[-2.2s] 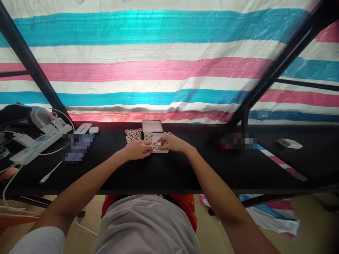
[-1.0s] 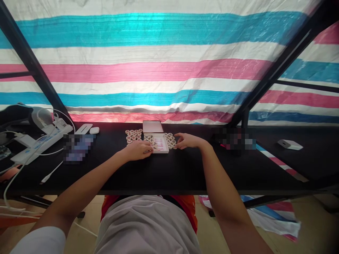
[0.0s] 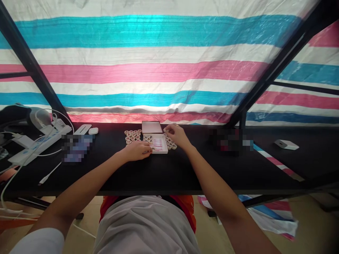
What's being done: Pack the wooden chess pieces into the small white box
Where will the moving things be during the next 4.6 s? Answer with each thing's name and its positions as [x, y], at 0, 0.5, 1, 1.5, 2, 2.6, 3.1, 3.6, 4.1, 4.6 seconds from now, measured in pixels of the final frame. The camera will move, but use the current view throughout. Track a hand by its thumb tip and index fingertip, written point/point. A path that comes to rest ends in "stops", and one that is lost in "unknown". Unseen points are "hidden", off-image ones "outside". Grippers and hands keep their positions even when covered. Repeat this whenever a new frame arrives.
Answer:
round wooden chess piece: [166, 131] [173, 134] [173, 135] [172, 135] hidden hidden hidden hidden hidden hidden
round wooden chess piece: hidden hidden hidden hidden hidden [154, 144] [156, 145] [181, 138] [177, 139] [176, 139]
right hand: [166, 132]/[165, 131] [174, 137]/[171, 134] [174, 138]/[171, 134] [174, 138]/[171, 134] [155, 145]/[149, 142] [154, 149]/[153, 146] [157, 145]/[153, 142] [181, 140]/[180, 135] [179, 141]/[176, 134] [175, 134]/[171, 131]

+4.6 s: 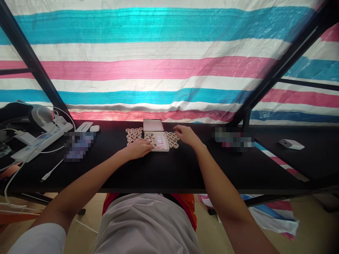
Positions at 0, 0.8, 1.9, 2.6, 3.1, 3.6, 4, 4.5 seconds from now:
round wooden chess piece: hidden [158, 139] [181, 140] [179, 140] [179, 142] hidden hidden hidden
right hand: [176, 132]/[173, 130] [159, 140]/[155, 137] [182, 145]/[179, 136] [182, 142]/[177, 137] [181, 135]/[179, 133] [175, 127]/[173, 127] [174, 127]/[172, 127] [169, 131]/[164, 134]

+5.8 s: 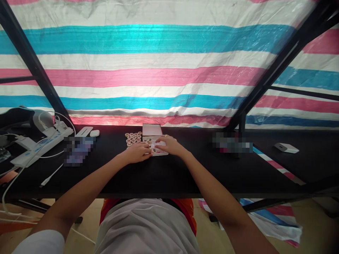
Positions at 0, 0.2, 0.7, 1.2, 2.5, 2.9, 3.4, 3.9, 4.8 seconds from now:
round wooden chess piece: hidden hidden [157, 147] [164, 140] [179, 141] [180, 143] [179, 143] hidden hidden
right hand: [157, 146]/[156, 143] [152, 153]/[153, 150] [155, 152]/[153, 148] [166, 141]/[163, 140] [178, 142]/[177, 139] [184, 149]/[179, 140] [181, 150]/[176, 140] [173, 131]/[169, 133] [172, 130]/[166, 133]

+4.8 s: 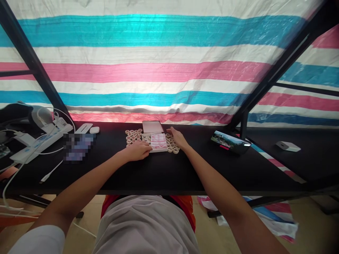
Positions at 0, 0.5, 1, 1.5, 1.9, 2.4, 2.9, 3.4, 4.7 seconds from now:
round wooden chess piece: hidden hidden hidden [153, 139] [171, 128] [178, 137] [176, 137] [175, 138] hidden
left hand: [149, 151]/[150, 153] [150, 146]/[149, 148] [150, 146]/[150, 143] [151, 143]/[151, 139] [147, 142]/[147, 141] [146, 143]/[147, 142] [146, 144]/[148, 145] [147, 145]/[148, 144] [152, 146]/[153, 144]
right hand: [172, 127]/[166, 130] [161, 140]/[161, 133] [159, 140]/[159, 144] [152, 143]/[149, 140] [171, 128]/[172, 126] [178, 135]/[179, 137] [175, 137]/[177, 136] stops

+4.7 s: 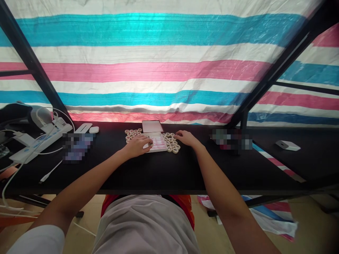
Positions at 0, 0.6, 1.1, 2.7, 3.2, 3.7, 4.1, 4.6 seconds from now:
left hand: [152, 146]/[152, 144] [152, 147]/[150, 148] [154, 146]/[152, 146] [150, 151]/[151, 152] stops
right hand: [174, 136]/[176, 136] [177, 134]/[176, 135] [163, 136]/[161, 137] [242, 145]/[245, 144] [235, 148]/[245, 143] [252, 144]/[265, 139] [161, 141]/[157, 138] [150, 141]/[148, 135]

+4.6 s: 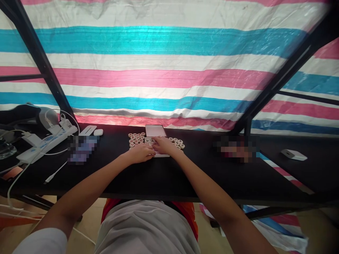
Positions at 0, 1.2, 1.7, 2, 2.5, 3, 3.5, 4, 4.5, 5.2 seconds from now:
round wooden chess piece: [154, 143] [186, 148] [184, 146] [183, 148] hidden hidden hidden hidden hidden hidden
round wooden chess piece: hidden hidden hidden hidden hidden hidden hidden [160, 146] [174, 133] [184, 142]
left hand: [153, 155]/[154, 156] [153, 155]/[154, 156] [155, 153]/[155, 153] [150, 144]/[150, 144] [153, 147]/[152, 145] [153, 149]/[154, 147] [153, 150]/[152, 149] [160, 155]/[163, 151] [158, 155]/[160, 151] [154, 157]/[155, 156]
right hand: [153, 144]/[152, 138] [186, 152]/[184, 143] [186, 148]/[182, 141] [186, 143]/[183, 140] [183, 142]/[181, 141] [183, 142]/[181, 141] [183, 142]/[181, 140] [165, 141]/[164, 142] [175, 133]/[172, 133] [183, 142]/[183, 142]

